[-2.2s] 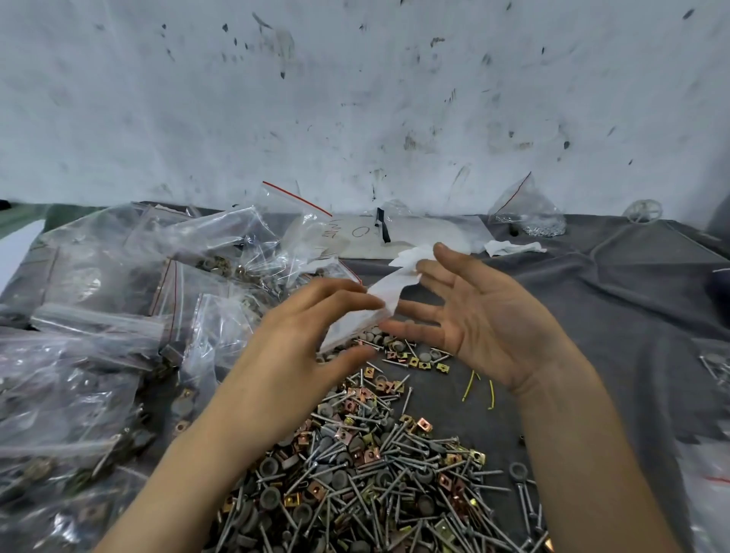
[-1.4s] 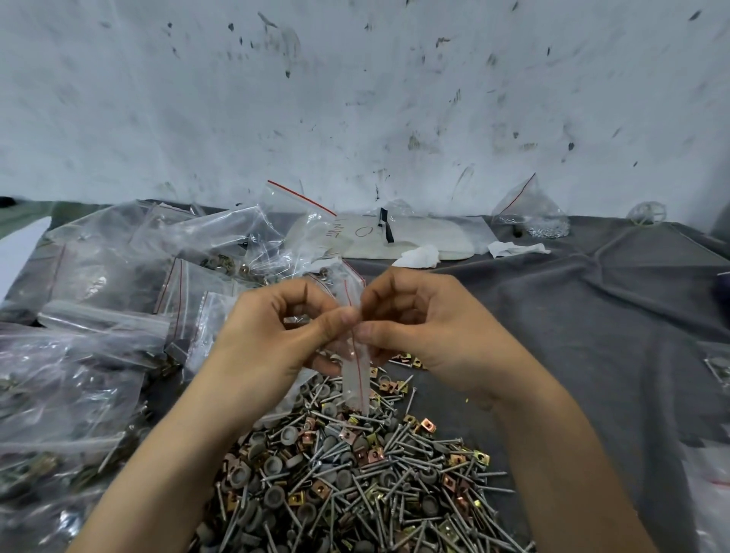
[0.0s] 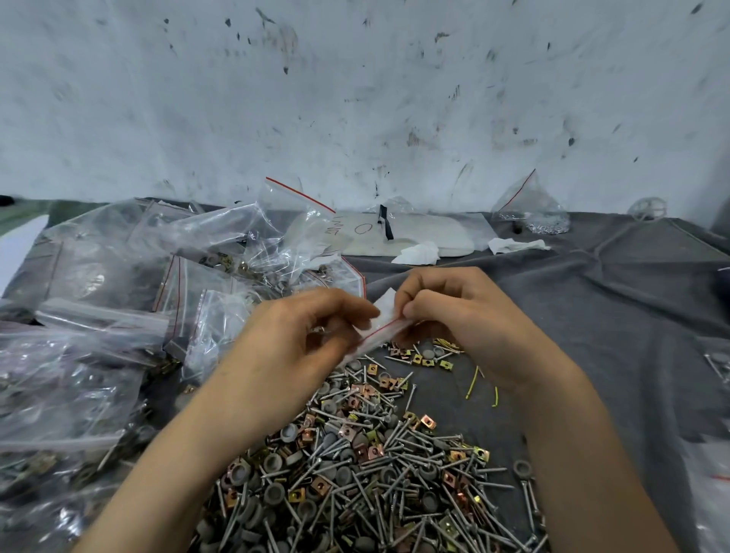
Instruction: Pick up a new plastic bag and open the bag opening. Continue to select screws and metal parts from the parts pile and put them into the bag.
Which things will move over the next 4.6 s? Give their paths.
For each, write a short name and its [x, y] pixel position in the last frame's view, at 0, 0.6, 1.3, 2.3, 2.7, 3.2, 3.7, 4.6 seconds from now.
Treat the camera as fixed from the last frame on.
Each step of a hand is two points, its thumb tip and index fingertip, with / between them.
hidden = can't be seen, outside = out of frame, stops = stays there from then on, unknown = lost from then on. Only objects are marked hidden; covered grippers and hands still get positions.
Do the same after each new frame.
clear zip bag with red stripe: [371, 328] [355, 351] [382, 333] [364, 386] [375, 373] [366, 349] [368, 352] [375, 363]
left hand: [354, 332]/[383, 321] [365, 326]/[369, 312] [393, 361]/[367, 357] [364, 338]/[367, 340] [370, 327]/[374, 333] [348, 299]/[355, 305] [353, 302]/[359, 308] [361, 313]/[369, 325]
right hand: [401, 310]/[397, 322] [370, 328]/[380, 340] [393, 306]/[397, 323] [409, 312]/[408, 300] [374, 276]/[377, 269] [406, 357]/[398, 356] [402, 363]/[392, 363] [399, 267]/[400, 240]

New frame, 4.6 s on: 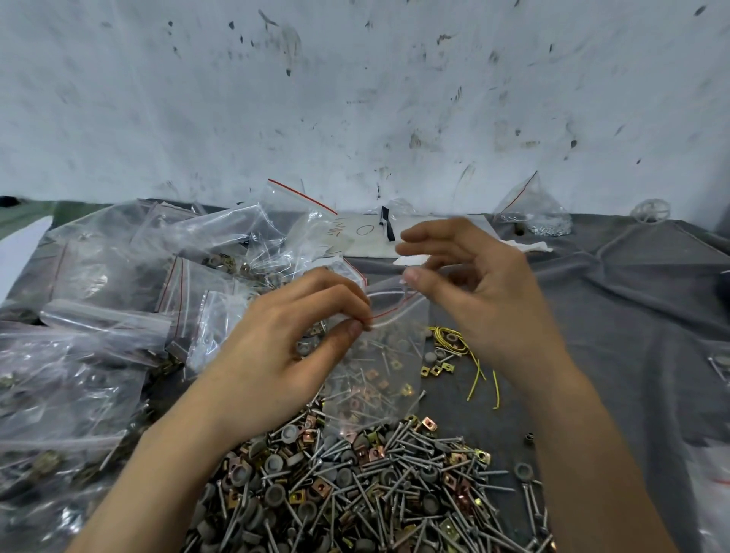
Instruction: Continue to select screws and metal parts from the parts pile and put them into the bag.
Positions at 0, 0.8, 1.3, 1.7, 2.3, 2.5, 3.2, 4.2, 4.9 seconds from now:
clear zip bag with red stripe: [376, 365] [367, 350] [380, 367] [374, 375] [367, 351] [365, 350] [362, 349] [359, 351] [355, 348]
long silver screw: hidden [409, 370] [381, 282] hidden hidden hidden hidden hidden hidden
left hand: [362, 315]/[370, 327] [348, 306]/[359, 313] [369, 323]/[376, 332] [373, 325]/[379, 333] [350, 300]/[358, 310] [349, 300]/[357, 310] [346, 300]/[357, 309] [348, 303]/[357, 310] [343, 297]/[350, 306]
right hand: [401, 269]/[401, 242] [424, 374]/[424, 371] [384, 283]/[382, 279] [369, 293]/[368, 282] [385, 371]/[388, 370] [381, 366]/[391, 379] [397, 341]/[401, 345] [426, 271]/[414, 268] [372, 404]/[369, 390]

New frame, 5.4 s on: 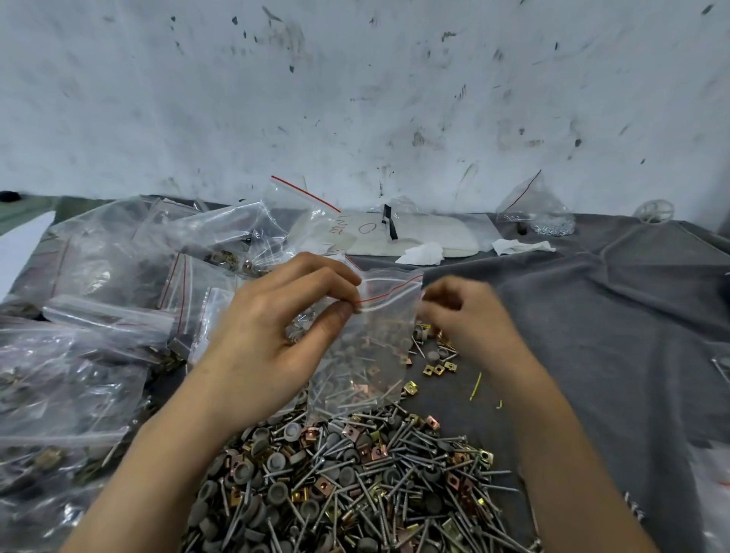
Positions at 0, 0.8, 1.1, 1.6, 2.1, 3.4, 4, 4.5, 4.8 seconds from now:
clear zip bag with red stripe: [364, 347] [367, 352] [365, 353] [369, 357] [372, 361] [377, 358] [378, 354] [375, 350] [376, 348]
long silver screw: hidden hidden hidden [431, 268] [399, 278] hidden hidden hidden hidden
left hand: [348, 298]/[359, 307] [352, 302]/[360, 310] [352, 304]/[361, 313] [362, 311]/[371, 320] [366, 312]/[375, 323] [366, 313]/[377, 323] [364, 307]/[373, 316] stops
right hand: [409, 307]/[413, 303] [402, 397]/[391, 393] [389, 395]/[392, 388] [443, 270]/[445, 262] [419, 290]/[415, 279] [437, 261]/[449, 255] [441, 346]/[437, 340] [438, 367]/[434, 356] [424, 373]/[418, 364]

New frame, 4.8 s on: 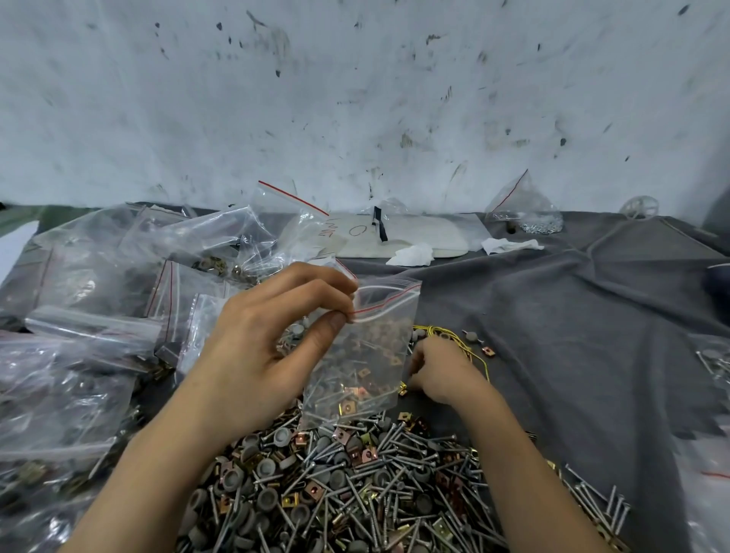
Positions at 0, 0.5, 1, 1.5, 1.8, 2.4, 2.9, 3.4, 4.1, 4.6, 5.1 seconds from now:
clear zip bag with red stripe: [359, 351] [357, 359] [347, 348] [349, 350] [347, 347] [364, 360] [356, 357] [339, 345] [348, 353] [334, 347] [331, 348]
copper square clip nut: [418, 424] [418, 424] [423, 408] [426, 398] [427, 394] [435, 285] hidden hidden hidden hidden hidden
left hand: [344, 308]/[353, 319] [345, 307]/[354, 317] [329, 295]/[339, 306] [332, 297]/[342, 307] [329, 296]/[338, 306] [355, 315]/[365, 325] [340, 304]/[351, 313] [324, 293]/[336, 301] [335, 303]/[344, 313] [326, 296]/[332, 305] [320, 294]/[331, 303]
right hand: [414, 374]/[408, 365] [380, 272]/[383, 270] [421, 423]/[415, 398] [424, 419]/[416, 401] [426, 384]/[413, 376] [440, 284]/[453, 273] [413, 283]/[414, 275] [375, 386]/[372, 385] [384, 272]/[387, 261] [399, 314]/[374, 312] [372, 374]/[360, 375]

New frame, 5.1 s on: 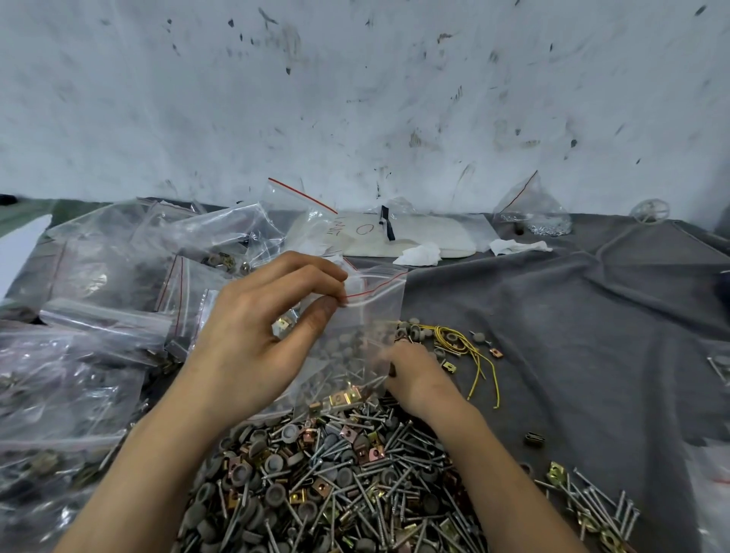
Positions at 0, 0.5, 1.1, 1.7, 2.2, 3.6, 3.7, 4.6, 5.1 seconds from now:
clear zip bag with red stripe: [342, 345] [344, 346] [351, 364] [346, 368] [347, 370] [363, 383] [364, 390] [378, 416] [366, 384]
gold square clip nut: hidden hidden [371, 297] [367, 296] [371, 297] [374, 308] [377, 313] [361, 325] [363, 318]
copper square clip nut: hidden hidden [375, 300] [371, 298] [376, 300] [381, 314] [384, 317] [435, 323] [409, 312]
left hand: [333, 292]/[343, 301] [336, 298]/[344, 305] [380, 318]/[365, 300] [367, 301]/[367, 297] [372, 303]/[368, 303] [369, 315]/[365, 313] [371, 321]/[372, 314] [356, 328]/[364, 334] [356, 319]/[364, 317]
right hand: [379, 373]/[367, 373] [394, 295]/[393, 304] [380, 284]/[367, 300] [371, 275]/[369, 312] [373, 276]/[365, 309] [382, 327]/[376, 319] [391, 333]/[380, 324] [436, 338]/[422, 329] [405, 310]/[407, 316]

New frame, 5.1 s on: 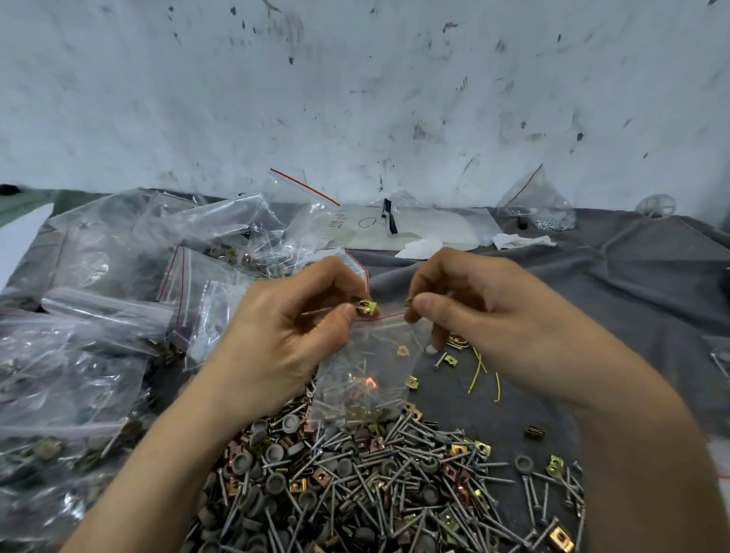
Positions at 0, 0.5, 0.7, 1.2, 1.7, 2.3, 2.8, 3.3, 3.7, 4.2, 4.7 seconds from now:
clear zip bag with red stripe: [367, 374] [365, 381] [364, 380] [368, 383] [372, 381] [346, 364] [332, 350] [337, 353] [348, 371] [349, 361] [351, 363]
copper square clip nut: [411, 302] [393, 304] [396, 299] hidden hidden hidden hidden hidden hidden hidden hidden
round gray plastic cap: hidden hidden hidden hidden hidden hidden hidden [415, 323] [367, 300] hidden hidden
round gray plastic cap: hidden hidden hidden hidden hidden hidden hidden hidden [417, 349] [418, 349] [385, 280]
left hand: [358, 308]/[365, 307] [355, 306]/[361, 296] [358, 303]/[363, 296] [366, 308]/[364, 300] [389, 327]/[361, 302] [330, 305]/[327, 314] [310, 290]/[307, 303] [319, 297]/[316, 308] [350, 312]/[357, 314] [346, 309]/[354, 311] [358, 309]/[362, 315]
right hand: [407, 301]/[409, 307] [398, 304]/[398, 310] [399, 295]/[403, 301] [393, 321]/[396, 332] [396, 312]/[400, 315] [397, 349]/[386, 319] [405, 348]/[399, 333] [413, 330]/[409, 323] [365, 298]/[366, 285] [417, 356]/[405, 344] [382, 284]/[390, 273]

